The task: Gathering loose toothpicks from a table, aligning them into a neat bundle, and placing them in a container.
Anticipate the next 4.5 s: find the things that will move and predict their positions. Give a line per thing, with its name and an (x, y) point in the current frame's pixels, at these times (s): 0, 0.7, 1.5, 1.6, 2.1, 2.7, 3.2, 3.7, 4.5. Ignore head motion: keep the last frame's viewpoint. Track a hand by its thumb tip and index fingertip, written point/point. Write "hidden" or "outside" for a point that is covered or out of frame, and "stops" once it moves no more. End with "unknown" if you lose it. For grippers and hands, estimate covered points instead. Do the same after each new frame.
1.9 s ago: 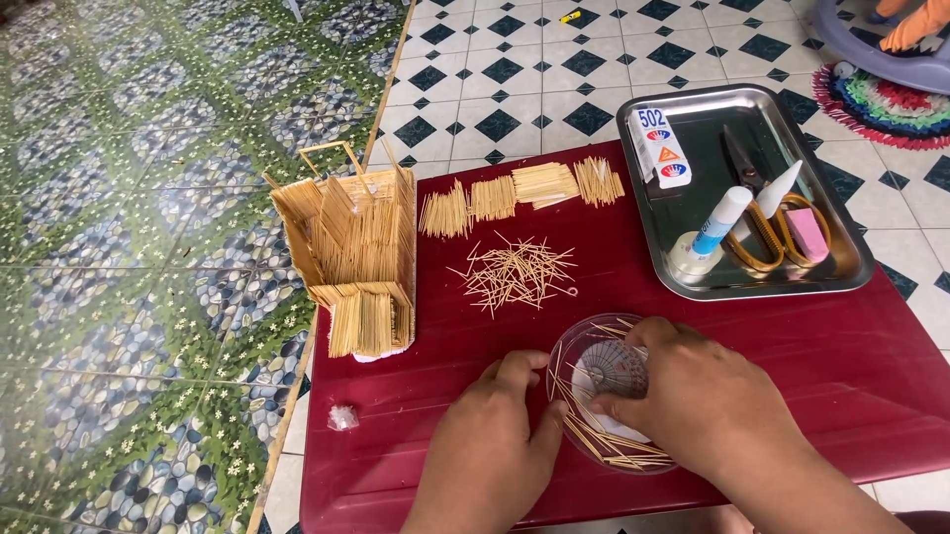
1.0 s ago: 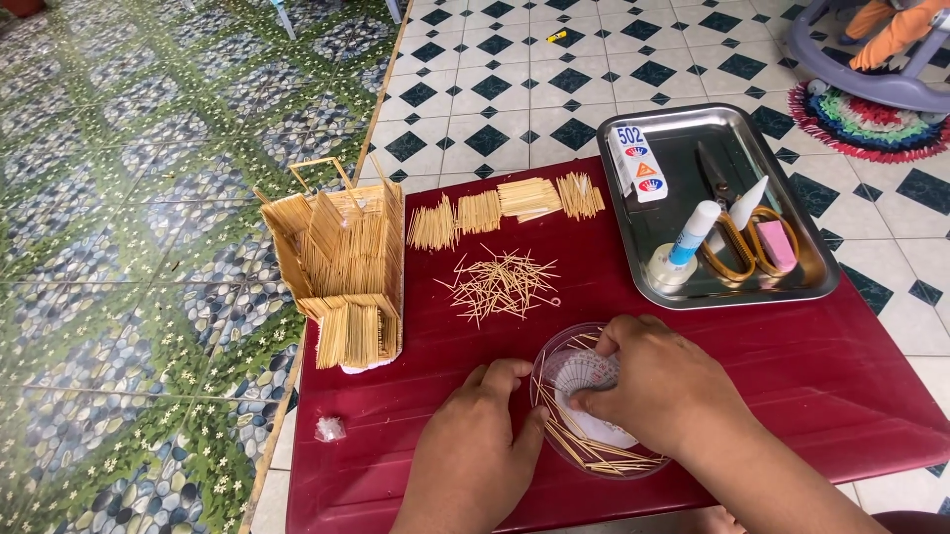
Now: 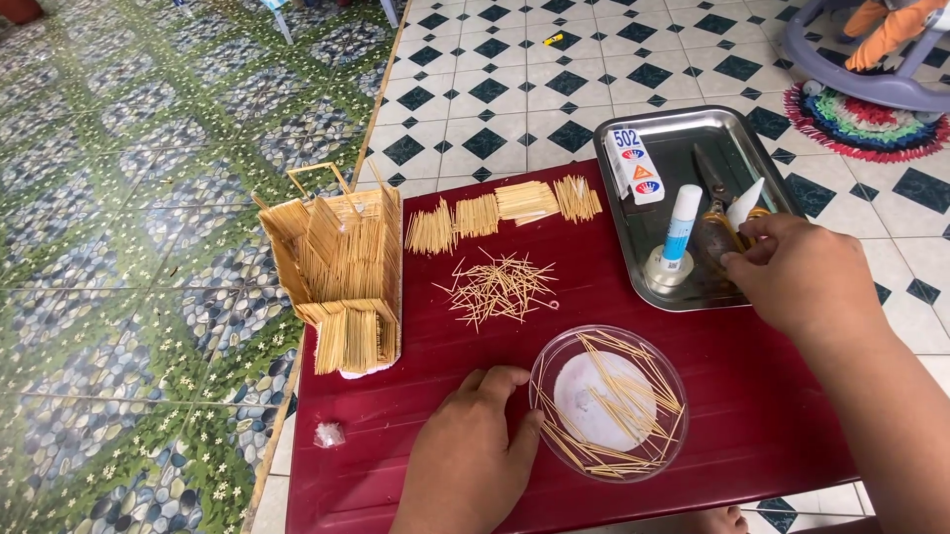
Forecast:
round clear plastic lid: (609, 402) (609, 403) (607, 403) (603, 401) (600, 403) (611, 401) (603, 377) (587, 382) (592, 374)
bunch of loose toothpicks: (610, 417) (610, 417) (610, 417) (610, 417) (602, 417) (608, 420) (555, 408) (539, 422) (539, 401)
left hand: (537, 415)/(523, 382) (536, 416)/(522, 383) (540, 412)/(534, 383) (535, 405)/(528, 375) (522, 392)/(518, 364) (523, 384)/(525, 363) (494, 375)/(507, 341) (496, 366)/(512, 341) (456, 355)/(476, 325)
right hand: (730, 259)/(747, 233) (667, 259)/(698, 265) (644, 362)/(653, 349) (643, 362)/(644, 348) (644, 340)/(632, 350) (639, 332)/(627, 353) (640, 300)/(620, 316) (623, 311)/(607, 327) (636, 322)/(621, 334)

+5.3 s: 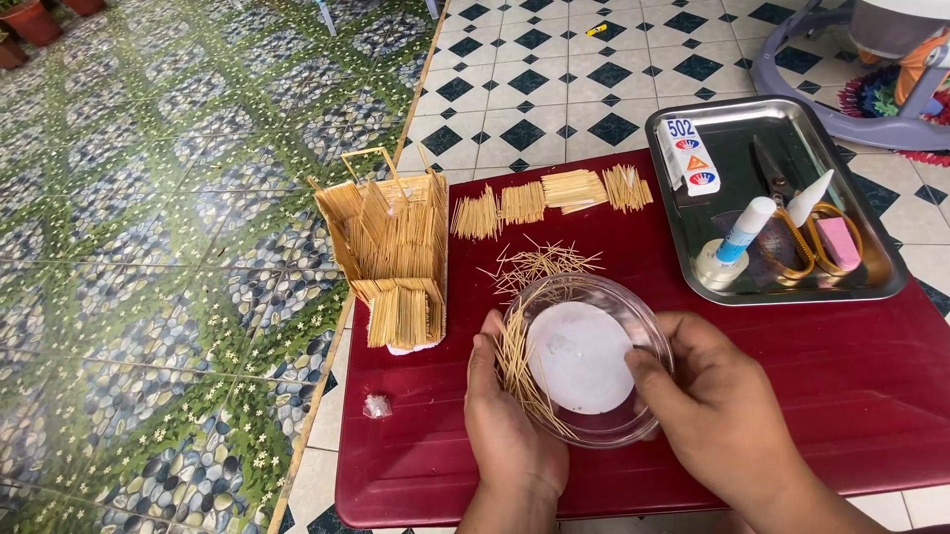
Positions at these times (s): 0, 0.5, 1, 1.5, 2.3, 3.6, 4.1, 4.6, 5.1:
round clear plastic lid: (585, 359) (579, 364) (577, 363) (570, 364) (636, 286) (821, 388) stops
bunch of loose toothpicks: (521, 371) (523, 375) (522, 372) (532, 371) (540, 370) (565, 369) (575, 379) (572, 378) (563, 373)
left hand: (481, 344)/(509, 309) (484, 340)/(505, 319) (480, 339)/(501, 327) (485, 341)/(511, 321) (501, 337)/(530, 324) (551, 349)/(557, 317) (569, 361)/(569, 321) (581, 371)/(557, 314) (559, 360)/(531, 305)
right hand: (646, 348)/(636, 328) (620, 394)/(623, 354) (618, 410)/(632, 382) (612, 416)/(634, 397) (680, 328)/(701, 319) (594, 396)/(591, 362) (597, 398)/(575, 359) (597, 386)/(598, 334) (609, 387)/(594, 351)

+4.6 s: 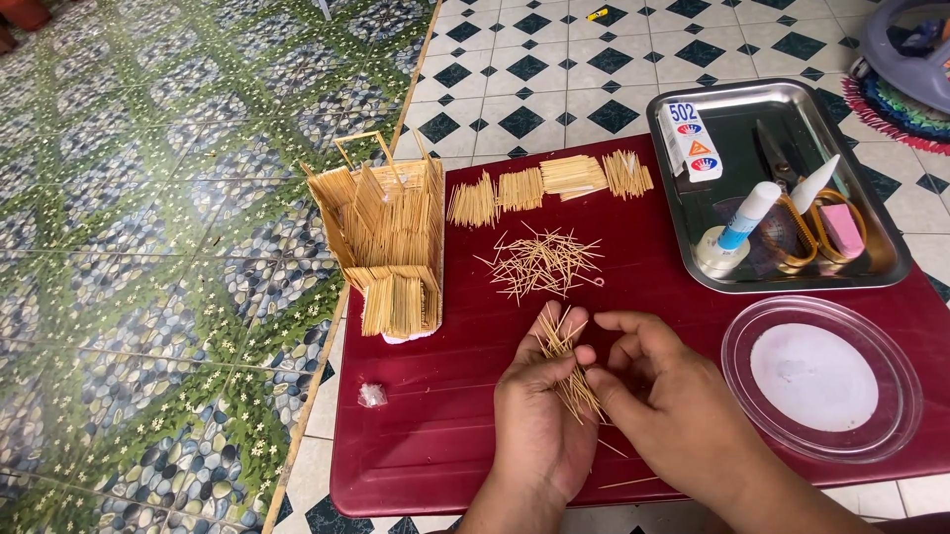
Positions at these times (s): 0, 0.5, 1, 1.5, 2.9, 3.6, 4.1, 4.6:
bunch of loose toothpicks: (568, 368) (559, 363) (554, 357) (557, 356) (505, 356) (567, 378) (558, 387) (554, 389)
left hand: (577, 361)/(554, 303) (555, 350)/(527, 294) (549, 346)/(528, 289) (553, 346)/(529, 296) (478, 315)/(481, 295) (560, 350)/(556, 329) (531, 352)/(522, 331) (531, 359)/(517, 333)
right hand: (594, 376)/(595, 324) (606, 377)/(591, 341) (576, 427)/(580, 421) (583, 420)/(595, 427) (596, 476)/(604, 532) (589, 418)/(605, 441) (536, 311)/(524, 305) (494, 315)/(504, 313)

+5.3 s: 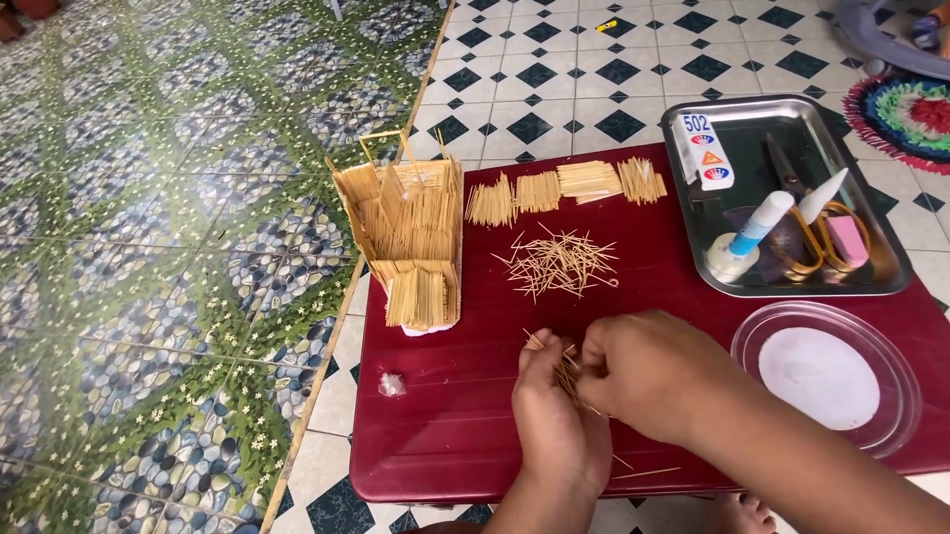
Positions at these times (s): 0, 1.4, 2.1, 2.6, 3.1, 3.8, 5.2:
bunch of loose toothpicks: (568, 374) (581, 383) (587, 396) (587, 384) (583, 384) (578, 379) (561, 372)
single toothpick: (705, 421) (705, 421) (705, 421) (705, 421) (687, 409) hidden hidden
left hand: (551, 344)/(550, 338) (543, 348)/(552, 340) (554, 353)/(567, 324) (537, 346)/(556, 335) (539, 346)/(550, 339) (535, 344)/(549, 338) (516, 342)/(527, 333)
right hand: (592, 375)/(598, 388) (591, 343)/(586, 354) (493, 334)/(505, 322) (562, 351)/(581, 372) (709, 420)/(713, 430) (598, 353)/(599, 369) (636, 412)/(649, 425)

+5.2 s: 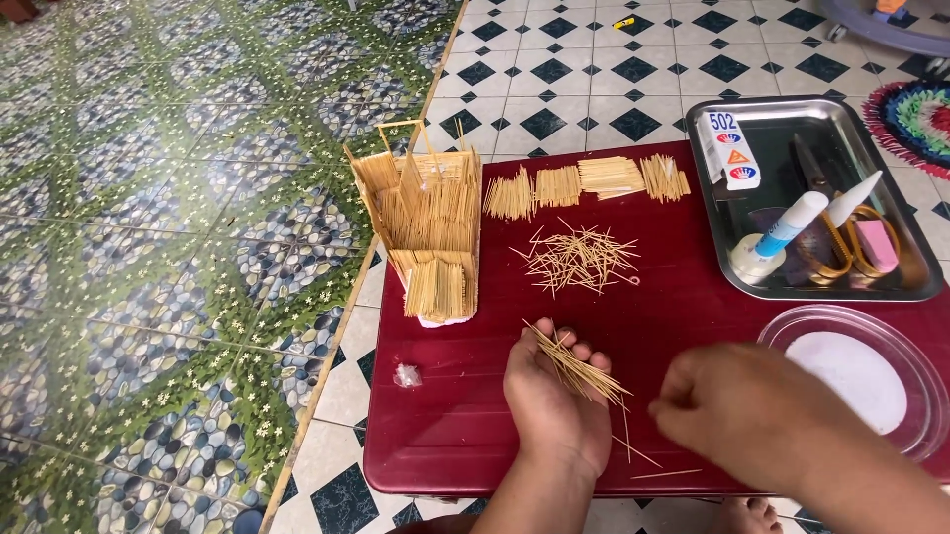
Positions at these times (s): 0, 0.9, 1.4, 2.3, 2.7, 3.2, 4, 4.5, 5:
bunch of loose toothpicks: (577, 366) (575, 363) (555, 350) (573, 363) (572, 361) (568, 360) (581, 366) stops
single toothpick: (667, 473) (667, 473) (667, 473) (667, 473) (667, 473) (667, 473) (667, 473) (645, 473) hidden
single toothpick: (637, 452) (632, 346) hidden hidden hidden hidden hidden hidden hidden
left hand: (532, 335)/(544, 327) (531, 331)/(544, 322) (534, 336)/(547, 329) (528, 332)/(542, 322) (527, 332)/(539, 320) (525, 331)/(537, 319) (536, 331)/(551, 323) (531, 331)/(546, 321) (543, 328)/(567, 324)
right hand: (655, 409)/(667, 423) (643, 370)/(651, 386) (584, 372)/(577, 372) (648, 419)/(651, 430) (673, 399)/(669, 402) (676, 428)/(678, 440) (641, 386)/(637, 389) (685, 480)/(686, 488) (624, 388)/(628, 400)

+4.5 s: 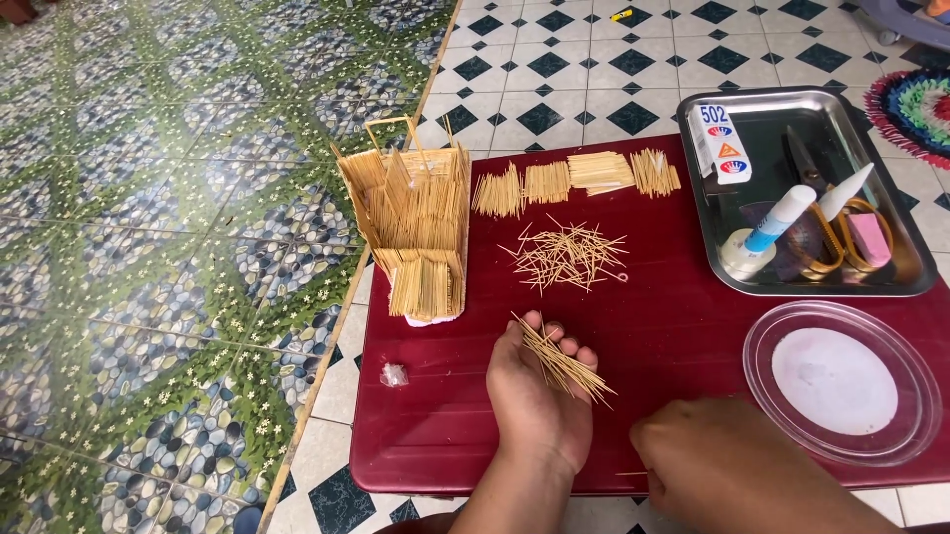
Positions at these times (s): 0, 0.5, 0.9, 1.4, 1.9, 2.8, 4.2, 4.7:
bunch of loose toothpicks: (564, 362) (570, 362) (590, 378) (596, 380) (597, 374) (599, 378) (602, 382) (609, 391)
left hand: (519, 329)/(534, 320) (530, 327)/(554, 323) (567, 339)/(561, 322) (584, 352)/(562, 307) (584, 355)/(563, 311) (593, 356)/(568, 297) (561, 326)/(599, 325) (561, 325)/(594, 321)
right hand: (673, 480)/(674, 488) (610, 387)/(614, 400) (622, 365)/(613, 336) (624, 366)/(606, 322) (645, 352)/(611, 325) (645, 354)/(615, 350) (641, 358)/(618, 352) (644, 362)/(615, 355)

